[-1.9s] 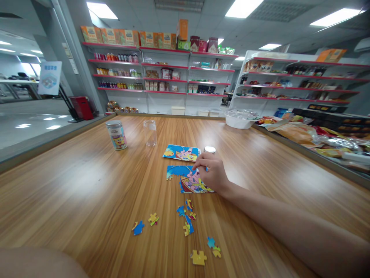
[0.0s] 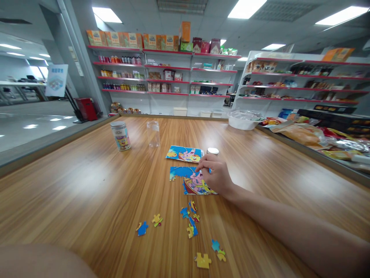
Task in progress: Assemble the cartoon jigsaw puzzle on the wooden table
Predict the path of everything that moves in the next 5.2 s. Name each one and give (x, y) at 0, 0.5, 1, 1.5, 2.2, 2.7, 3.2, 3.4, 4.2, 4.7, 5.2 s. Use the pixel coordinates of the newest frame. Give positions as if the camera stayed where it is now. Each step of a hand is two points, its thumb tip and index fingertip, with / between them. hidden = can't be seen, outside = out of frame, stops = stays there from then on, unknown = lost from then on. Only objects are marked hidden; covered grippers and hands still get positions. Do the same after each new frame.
teal and yellow puzzle piece: (219, 250) (219, 250) (219, 250) (219, 250) (219, 250) (219, 250) (219, 250) (219, 250) (219, 250) (207, 233) (203, 223)
blue puzzle piece: (184, 212) (184, 212) (184, 212) (184, 212) (184, 212) (182, 212) (177, 210) stops
red, yellow and blue striped puzzle piece: (193, 206) (193, 206) (193, 206) (193, 206) (193, 206) (193, 206) (193, 206) (185, 205) stops
right hand: (204, 166)/(197, 173) (204, 166)/(197, 173) (203, 169)/(196, 175) (195, 194)/(188, 198) (195, 222)/(189, 229) (196, 214)/(184, 218) (193, 205)/(180, 204) (191, 200)/(180, 200) (203, 236)/(206, 220) (210, 240)/(200, 222) (208, 230)/(209, 219)

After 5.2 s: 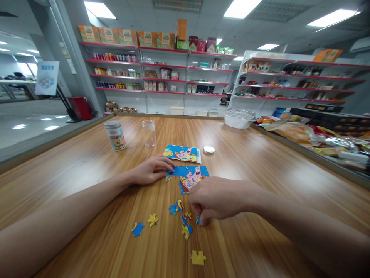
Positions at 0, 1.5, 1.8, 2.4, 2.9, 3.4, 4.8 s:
teal and yellow puzzle piece: (199, 221) (187, 182) (182, 191) (175, 204) stops
blue puzzle piece with orange edge: (138, 229) (138, 229) (138, 229) (138, 229) (138, 229) (138, 229) (145, 220)
yellow puzzle piece with red spot: (153, 220) (153, 220) (153, 220) (153, 220) (153, 220) (153, 220) (160, 211)
blue puzzle piece: (173, 209) (173, 209) (173, 209) (173, 209) (173, 209) (168, 216) (165, 221)
red, yellow and blue striped puzzle piece: (179, 205) (179, 205) (179, 205) (178, 212) (178, 217) stops
left hand: (169, 173)/(176, 173) (170, 175)/(176, 174) (170, 175)/(176, 174) (169, 175)/(176, 174) (172, 183)/(178, 185) (161, 156)/(163, 157) (160, 222)/(163, 212)
right hand: (204, 227)/(205, 217) (187, 188)/(184, 183) (189, 191)/(182, 191) (184, 206)/(176, 210) (194, 215)/(187, 222) (173, 234)/(169, 225) (186, 204)/(177, 204)

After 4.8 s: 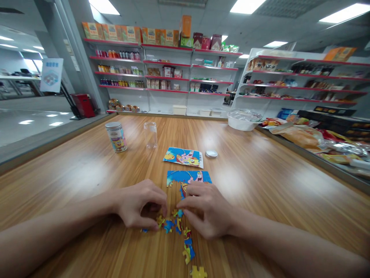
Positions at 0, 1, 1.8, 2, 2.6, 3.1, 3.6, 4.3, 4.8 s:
teal and yellow puzzle piece: (177, 213) (178, 213) (173, 213) (174, 210) (172, 201) (173, 203) (173, 176) (172, 184) (171, 185)
blue puzzle piece with orange edge: (145, 229) (154, 213) hidden hidden (149, 215) stops
yellow puzzle piece with red spot: (160, 221) (164, 211) (162, 210) (161, 210) (158, 210) stops
left hand: (159, 232)/(163, 221) (165, 208)/(168, 211) (168, 221)/(168, 214) (168, 222)/(161, 215) (168, 206)/(168, 205) (172, 209)/(168, 202) (172, 180)/(171, 180) (169, 181)/(174, 181) (169, 182)/(173, 183)
right hand: (187, 214)/(178, 213) (189, 201)/(183, 204) (184, 210)/(177, 214) (182, 211)/(182, 214) (180, 204)/(178, 205) (179, 202)/(176, 201) (178, 176)/(177, 180) (181, 184)/(173, 183) (184, 191)/(174, 191)

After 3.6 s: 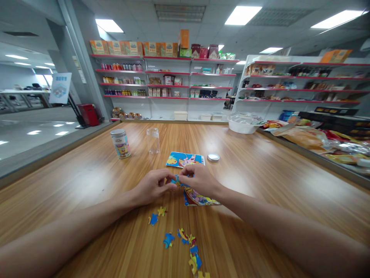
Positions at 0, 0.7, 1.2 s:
teal and yellow puzzle piece: (176, 180) (175, 188) (174, 189)
right hand: (181, 180)/(181, 184) (185, 188)/(177, 187) (187, 195)/(177, 195)

